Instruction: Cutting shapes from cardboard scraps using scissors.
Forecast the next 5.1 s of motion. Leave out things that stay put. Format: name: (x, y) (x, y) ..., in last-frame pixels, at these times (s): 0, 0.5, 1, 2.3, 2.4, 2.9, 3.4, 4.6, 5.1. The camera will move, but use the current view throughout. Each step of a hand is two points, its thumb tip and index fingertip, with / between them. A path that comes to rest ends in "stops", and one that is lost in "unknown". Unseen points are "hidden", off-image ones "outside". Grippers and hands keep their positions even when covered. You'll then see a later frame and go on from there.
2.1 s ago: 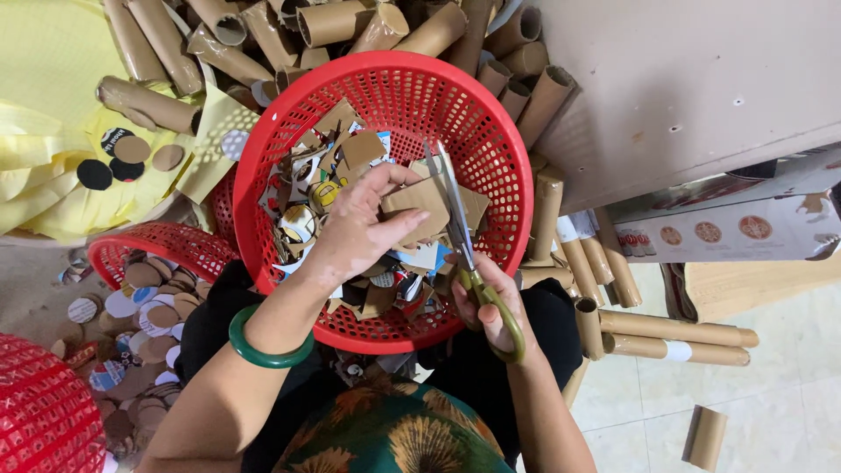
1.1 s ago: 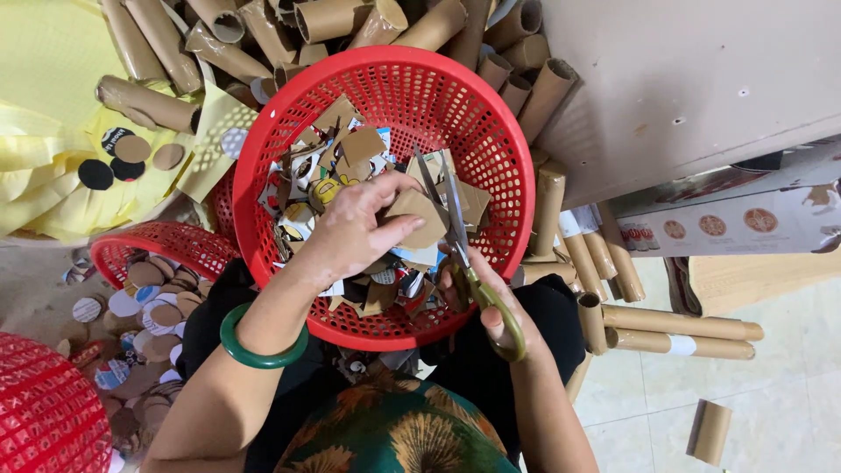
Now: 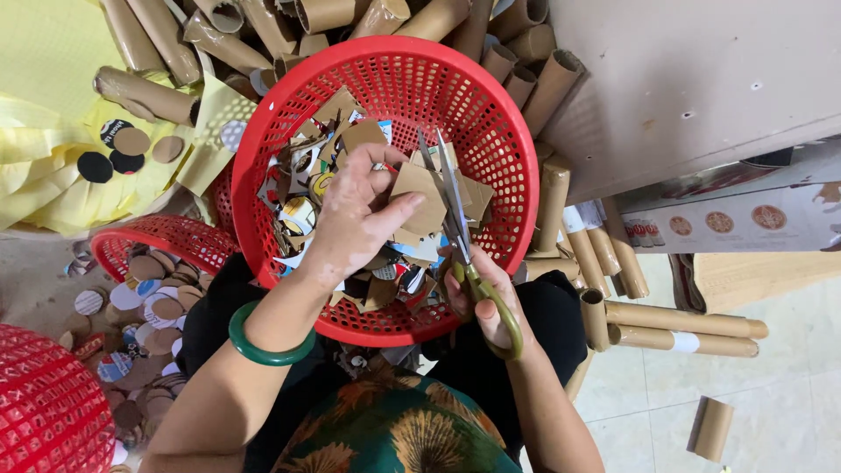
olive-handled scissors: (463, 252) (472, 250) (464, 252) (464, 256) (463, 253) (461, 251) (463, 252) (498, 232) (493, 233)
brown cardboard piece: (418, 200) (430, 205) (412, 210) (424, 218) (420, 216) (418, 216) (412, 213) hidden hidden
left hand: (420, 202)/(403, 163) (435, 213)/(437, 195) (418, 219)/(428, 198) (431, 228)/(435, 208) (428, 228)/(437, 208) (421, 222)/(430, 199) (413, 219)/(419, 202) (398, 233)/(412, 200) (407, 183)/(393, 175)
right hand: (489, 313)/(441, 253) (509, 317)/(448, 243) (506, 318)/(443, 265) (503, 321)/(439, 249) (508, 319)/(440, 255) (513, 319)/(439, 251) (521, 314)/(444, 264) (532, 283)/(475, 235) (521, 285)/(471, 237)

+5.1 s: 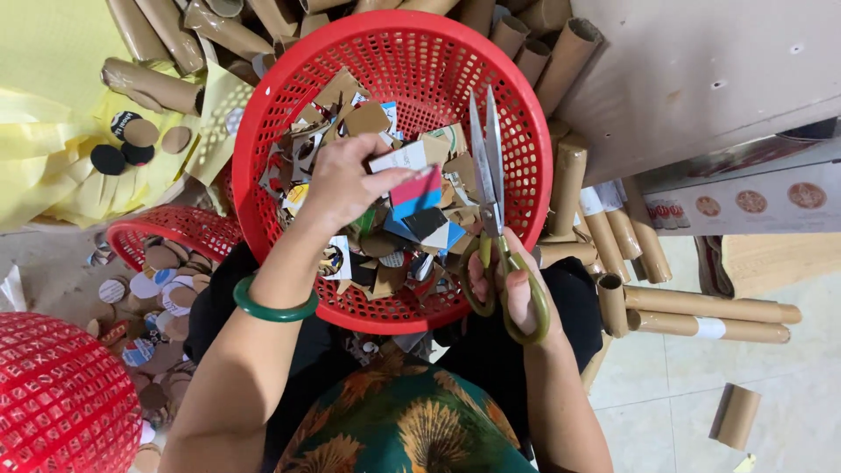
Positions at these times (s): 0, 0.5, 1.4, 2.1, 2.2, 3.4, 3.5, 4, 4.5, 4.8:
olive-handled scissors: (493, 223) (470, 233) (470, 238) (467, 238) (468, 238) (463, 242) (459, 239) stops
white cardboard piece with printed text: (398, 159) (421, 160) (429, 187) (420, 190) (416, 186) (404, 196) (407, 205) (401, 194) (411, 190) (418, 197)
left hand: (405, 173)/(391, 165) (417, 175)/(419, 155) (429, 197)/(433, 177) (417, 199)/(414, 167) (411, 193)/(406, 161) (404, 185)/(396, 168) (406, 193)/(401, 179) (407, 174)/(386, 152) (417, 198)/(414, 173) (422, 202)/(415, 178)
right hand: (521, 278)/(472, 227) (483, 300)/(459, 217) (507, 313)/(445, 230) (506, 306)/(448, 241) (504, 306)/(450, 244) (512, 307)/(444, 250) (514, 310)/(443, 245) (498, 303)/(437, 252) (513, 304)/(440, 245) (516, 312)/(437, 238)

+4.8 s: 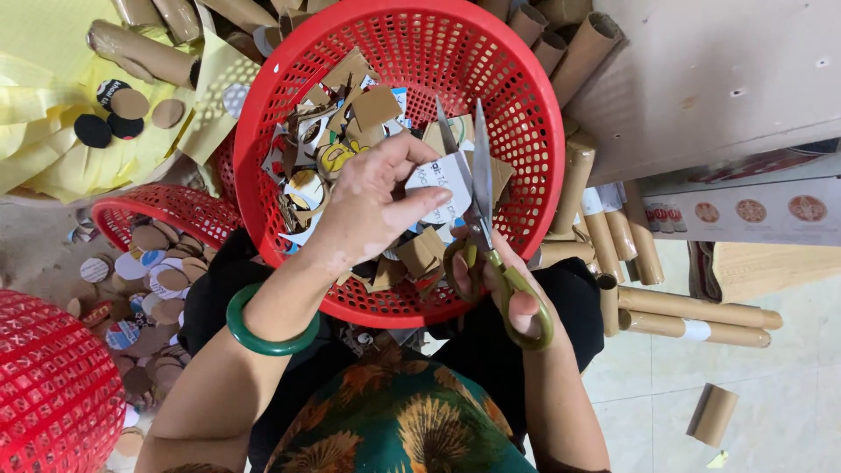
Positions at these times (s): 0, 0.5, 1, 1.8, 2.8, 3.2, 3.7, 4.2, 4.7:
olive-handled scissors: (482, 229) (483, 230) (477, 231) (515, 218) (501, 223) (490, 227) (487, 226) (488, 225) (483, 230)
white cardboard piece with printed text: (439, 188) (438, 190) (421, 174) hidden hidden hidden hidden hidden hidden
brown cardboard square: hidden hidden hidden hidden (437, 147) (451, 172) (441, 176) (436, 175) (438, 186)
left hand: (442, 193)/(436, 168) (436, 191)/(431, 170) (420, 169)/(409, 149) (390, 159)/(402, 145) (427, 162)/(422, 152) (445, 179)/(443, 151) (436, 182)/(440, 146) (433, 181)/(423, 143) (435, 182)/(441, 154)
right hand: (541, 311)/(452, 231) (547, 307)/(456, 230) (528, 296)/(457, 248) (555, 282)/(489, 233) (535, 281)/(476, 233) (516, 303)/(471, 213) (519, 299)/(464, 234) (525, 299)/(466, 241) (519, 303)/(458, 222)

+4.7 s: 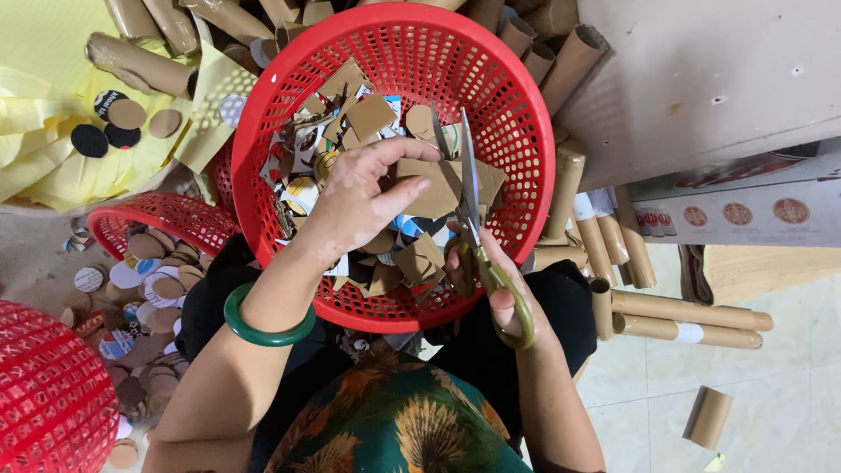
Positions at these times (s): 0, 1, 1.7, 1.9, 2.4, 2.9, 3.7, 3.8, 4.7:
olive-handled scissors: (473, 230) (466, 229) (471, 224) (473, 225) (472, 228) (472, 228) (466, 233) (469, 229) (504, 212)
brown cardboard square: (428, 188) (412, 183) (430, 170) (436, 177) (424, 178) (425, 185) (424, 203) (422, 199) hidden
left hand: (426, 184)/(431, 157) (420, 169)/(414, 150) (439, 183)/(441, 162) (448, 191)/(450, 169) (436, 195)/(442, 177) (428, 199)/(437, 176) (425, 206)/(432, 194) (422, 202)/(428, 191) (398, 180)/(411, 167)
right hand: (508, 300)/(449, 224) (524, 305)/(442, 235) (513, 294)/(446, 221) (520, 296)/(443, 220) (520, 303)/(451, 234) (520, 300)/(454, 239) (525, 304)/(448, 234) (523, 301)/(443, 241) (554, 274)/(479, 223)

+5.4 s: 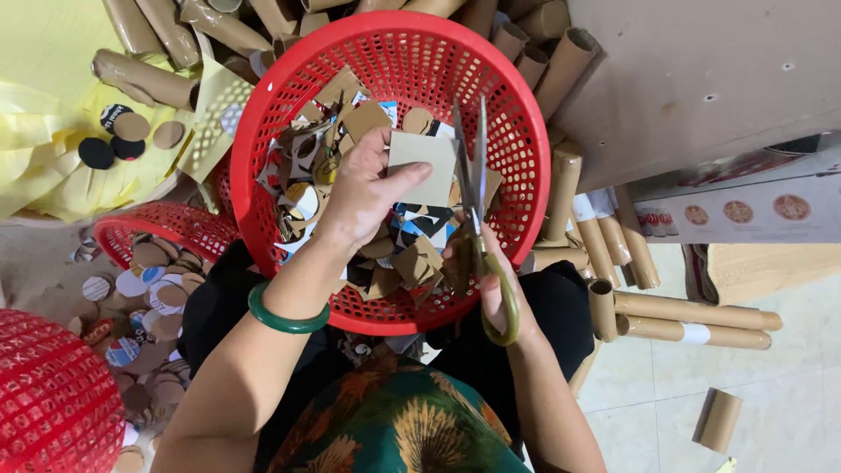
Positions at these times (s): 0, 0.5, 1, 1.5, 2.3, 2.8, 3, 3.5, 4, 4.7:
pale grey cardboard piece: (422, 168) (428, 176) (419, 184) (413, 189) (409, 183) (413, 182) (416, 184) (407, 191) (411, 183) (425, 176)
left hand: (422, 165)/(418, 142) (434, 176)/(430, 152) (426, 185)/(427, 157) (425, 186)/(419, 156) (420, 175)/(405, 151) (422, 174)/(397, 150) (425, 176)/(398, 149) (425, 178)/(403, 159) (428, 170)/(398, 152) (441, 191)/(440, 171)
right hand: (492, 285)/(461, 215) (492, 287)/(449, 222) (495, 297)/(447, 231) (502, 299)/(444, 230) (496, 302)/(446, 232) (503, 298)/(443, 232) (504, 300)/(445, 235) (515, 300)/(440, 239) (505, 297)/(439, 236) (516, 294)/(447, 222)

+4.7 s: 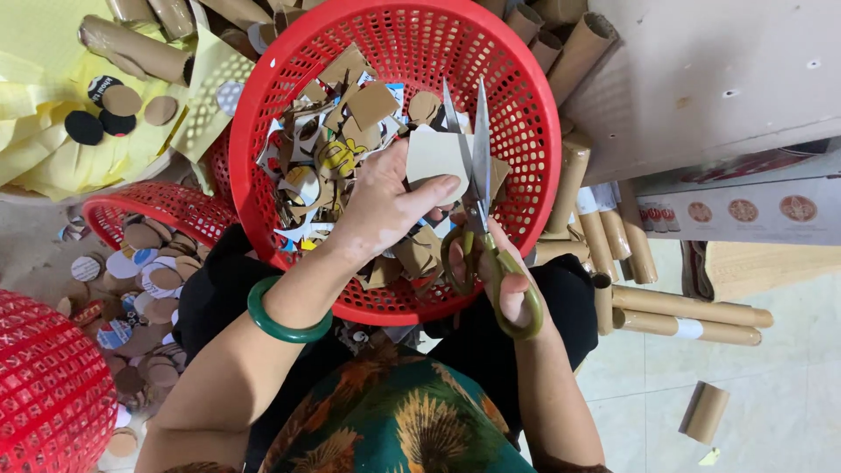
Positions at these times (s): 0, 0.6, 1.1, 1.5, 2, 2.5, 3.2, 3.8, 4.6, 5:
olive-handled scissors: (480, 215) (478, 217) (477, 218) (475, 218) (474, 218) (473, 221) (474, 218) (469, 221) (500, 205) (510, 201)
pale grey cardboard piece: (438, 163) (435, 163) (432, 167) (429, 166) (424, 165) (421, 170) (415, 168) (421, 183) (395, 169) hidden
left hand: (453, 180)/(452, 158) (446, 178)/(449, 159) (441, 179)/(441, 159) (436, 175)/(436, 155) (429, 166)/(429, 153) (421, 164)/(422, 151) (417, 156)/(412, 143) (423, 172)/(420, 156) (406, 148)/(394, 138) (446, 165)/(456, 132)
right hand: (531, 289)/(456, 212) (532, 290)/(452, 225) (534, 294)/(449, 225) (534, 294)/(452, 227) (529, 289)/(452, 232) (528, 291)/(451, 238) (537, 289)/(453, 227) (527, 293)/(445, 226) (541, 265)/(476, 225) (553, 264)/(485, 215)

